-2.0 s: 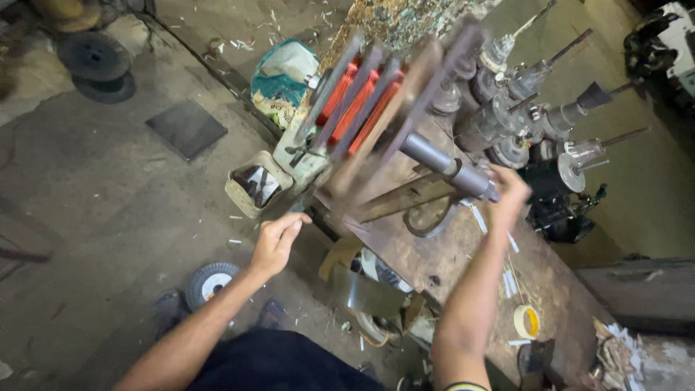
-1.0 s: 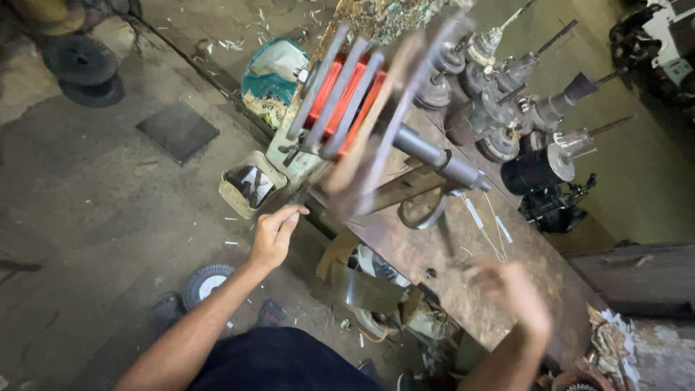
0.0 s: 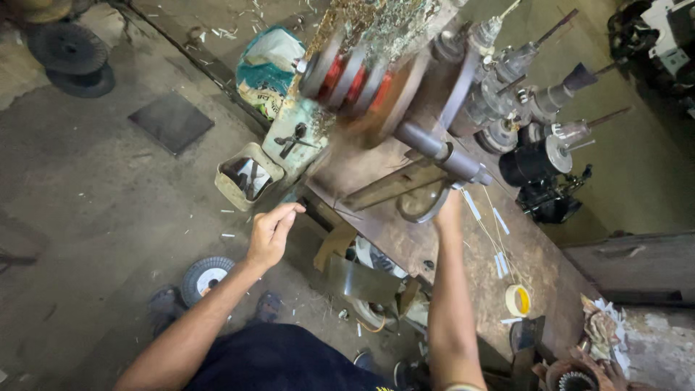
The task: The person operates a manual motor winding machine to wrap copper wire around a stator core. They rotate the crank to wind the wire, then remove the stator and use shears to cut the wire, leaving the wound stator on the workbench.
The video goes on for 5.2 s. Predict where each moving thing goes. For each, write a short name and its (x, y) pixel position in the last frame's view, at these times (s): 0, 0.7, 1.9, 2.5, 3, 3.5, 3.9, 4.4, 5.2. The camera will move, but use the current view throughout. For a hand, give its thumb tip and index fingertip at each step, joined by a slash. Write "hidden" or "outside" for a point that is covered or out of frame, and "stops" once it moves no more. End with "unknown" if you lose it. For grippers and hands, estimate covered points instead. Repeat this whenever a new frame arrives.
stepped coil former with copper windings: (380, 91) (358, 110) (364, 101) (375, 104) (362, 99) (361, 104) (373, 94) (360, 116) (368, 98)
metal crank handle: (415, 231) (423, 223) hidden hidden (492, 170) (452, 245) (461, 204) (472, 156) (469, 152)
right hand: (432, 184)/(433, 186) (421, 214)/(420, 208) (455, 170)/(452, 169) (468, 159)/(466, 157) (501, 179)/(501, 170) (484, 276)/(464, 258) (437, 179)/(437, 172) (483, 159)/(481, 155) (478, 155)/(478, 149)

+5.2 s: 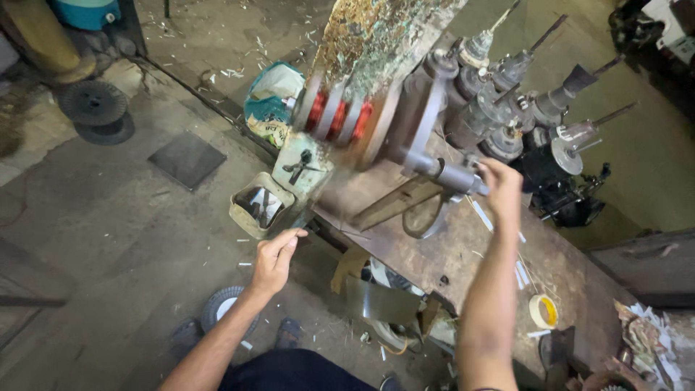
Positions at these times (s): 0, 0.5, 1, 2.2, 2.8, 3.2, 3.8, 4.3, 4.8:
stepped coil former with copper windings: (367, 119) (339, 127) (344, 113) (348, 115) (353, 120) (335, 137) (362, 136) (364, 136) (351, 140)
metal crank handle: (472, 163) (406, 241) (406, 244) (408, 240) (414, 241) (418, 239) stops
thin copper wire strand: hidden hidden (312, 204) (325, 177) (354, 82) (346, 140) (347, 172) (358, 139) (370, 105)
left hand: (294, 238)/(303, 232) (297, 221)/(307, 213) (305, 197)/(309, 209) (312, 182)/(321, 190) (354, 70)/(346, 76) (305, 190)/(336, 151) (322, 209)/(332, 187) (319, 121)/(321, 122) (377, 87)/(376, 97)
right hand: (482, 164)/(481, 159) (414, 245)/(414, 243) (415, 246)/(413, 245) (414, 243)/(415, 241) (415, 242)/(417, 241) (418, 237)/(419, 237) stops

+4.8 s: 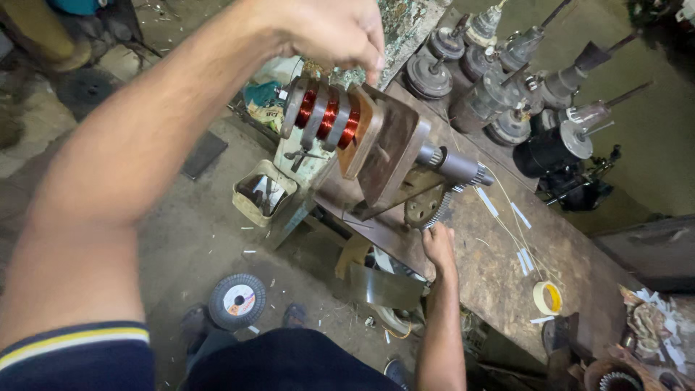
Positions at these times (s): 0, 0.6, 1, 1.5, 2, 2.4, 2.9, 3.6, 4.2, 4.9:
stepped coil former with copper windings: (353, 126) (398, 120) (357, 107) (367, 111) (367, 98) (351, 107) (356, 109) (349, 112) (354, 121) (360, 107)
metal crank handle: (425, 228) (416, 225) (420, 224) (418, 225) (413, 225) (416, 240) (499, 198) (488, 232) (450, 260) (483, 238)
left hand: (377, 72)/(376, 83) (385, 88)/(417, 36) (356, 156)/(404, 121) (263, 168)/(272, 160) (321, 251)/(338, 239) (305, 247)/(316, 242) (309, 234)/(320, 228) stops
right hand: (423, 225)/(422, 222) (421, 224)/(423, 228) (422, 223)/(422, 223) (421, 223)/(422, 222) (421, 226)/(422, 226) (422, 249)/(423, 246) (520, 201)/(518, 198) (508, 239)/(504, 234) (481, 278)/(465, 263) (519, 266)/(498, 240)

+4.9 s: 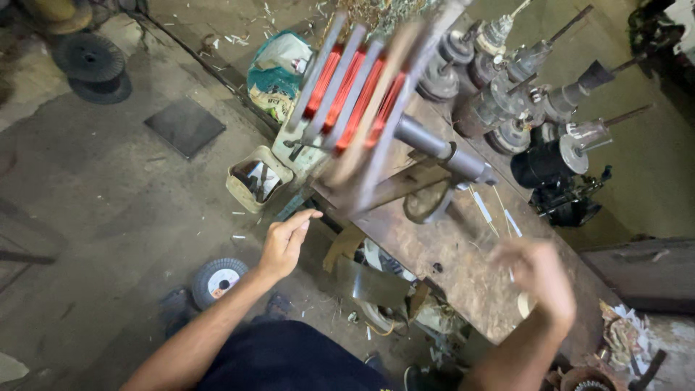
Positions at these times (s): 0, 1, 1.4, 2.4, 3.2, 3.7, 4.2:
metal crank handle: (476, 241) (495, 187) (502, 167) (414, 242) (456, 248) (424, 222) hidden
right hand: (508, 271)/(490, 244) (423, 213)/(423, 201) (507, 179)/(507, 171) (427, 260)/(419, 251) (484, 274)/(464, 259) (420, 227)/(425, 229) (478, 165)/(483, 149)

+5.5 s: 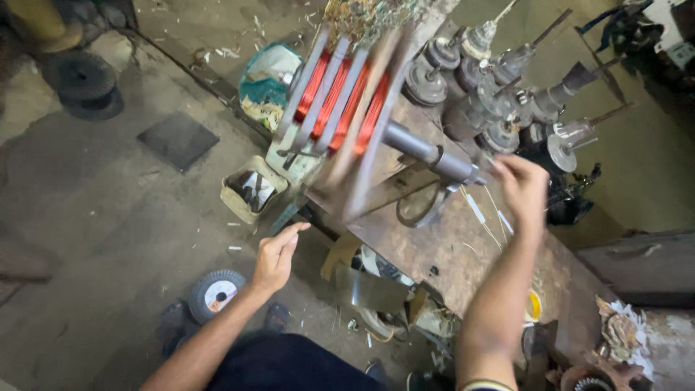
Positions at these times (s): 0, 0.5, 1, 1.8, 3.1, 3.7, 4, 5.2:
metal crank handle: (486, 162) (434, 263) hidden hidden (396, 239) stops
thin copper wire strand: hidden hidden hidden hidden hidden (346, 154) (319, 197) hidden
left hand: (295, 236)/(304, 222) (299, 233)/(308, 220) (296, 239)/(303, 226) (290, 237)/(301, 224) (372, 43)/(363, 45) (304, 181)/(323, 167) (302, 199)/(310, 206) (397, 70)/(376, 77)
right hand: (496, 167)/(494, 164) (449, 279)/(442, 270) (427, 185)/(435, 168) (455, 172)/(451, 171) (408, 241)/(404, 242) (406, 234)/(404, 235) (409, 239)/(407, 245) (408, 238)/(406, 243)

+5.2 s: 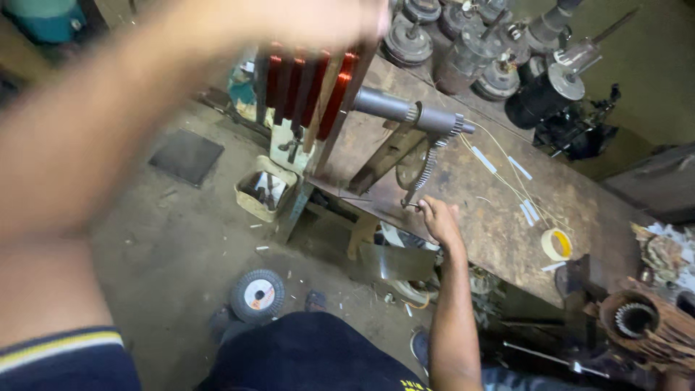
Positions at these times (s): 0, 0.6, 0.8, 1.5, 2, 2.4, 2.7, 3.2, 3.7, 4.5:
stepped coil former with copper windings: (313, 87) (313, 87) (313, 87) (312, 96) (319, 88) (341, 107) (343, 108) (327, 97) (301, 97) (257, 99)
metal crank handle: (407, 202) (408, 201) (407, 202) (414, 218) (419, 217) (437, 235) (432, 234) (417, 216) stops
thin copper wire strand: hidden hidden hidden hidden hidden hidden hidden (347, 172) (370, 156) hidden
left hand: (361, 35)/(342, 48) (249, 169)/(261, 156) (245, 182)/(260, 169) (296, 254)/(305, 252) (300, 288)/(310, 286) (322, 211)/(334, 206) (319, 233)/(332, 229) (323, 235)/(327, 229) (336, 150)/(223, 76) (313, 139)/(206, 95)
right hand: (421, 203)/(420, 209) (422, 203)/(422, 209) (420, 204)/(420, 210) (426, 225)/(427, 224) (430, 226)/(431, 223) (448, 241)/(450, 235) (438, 245)/(442, 235) (345, 189)/(344, 180) (326, 155)/(324, 149) (329, 200)/(334, 180)

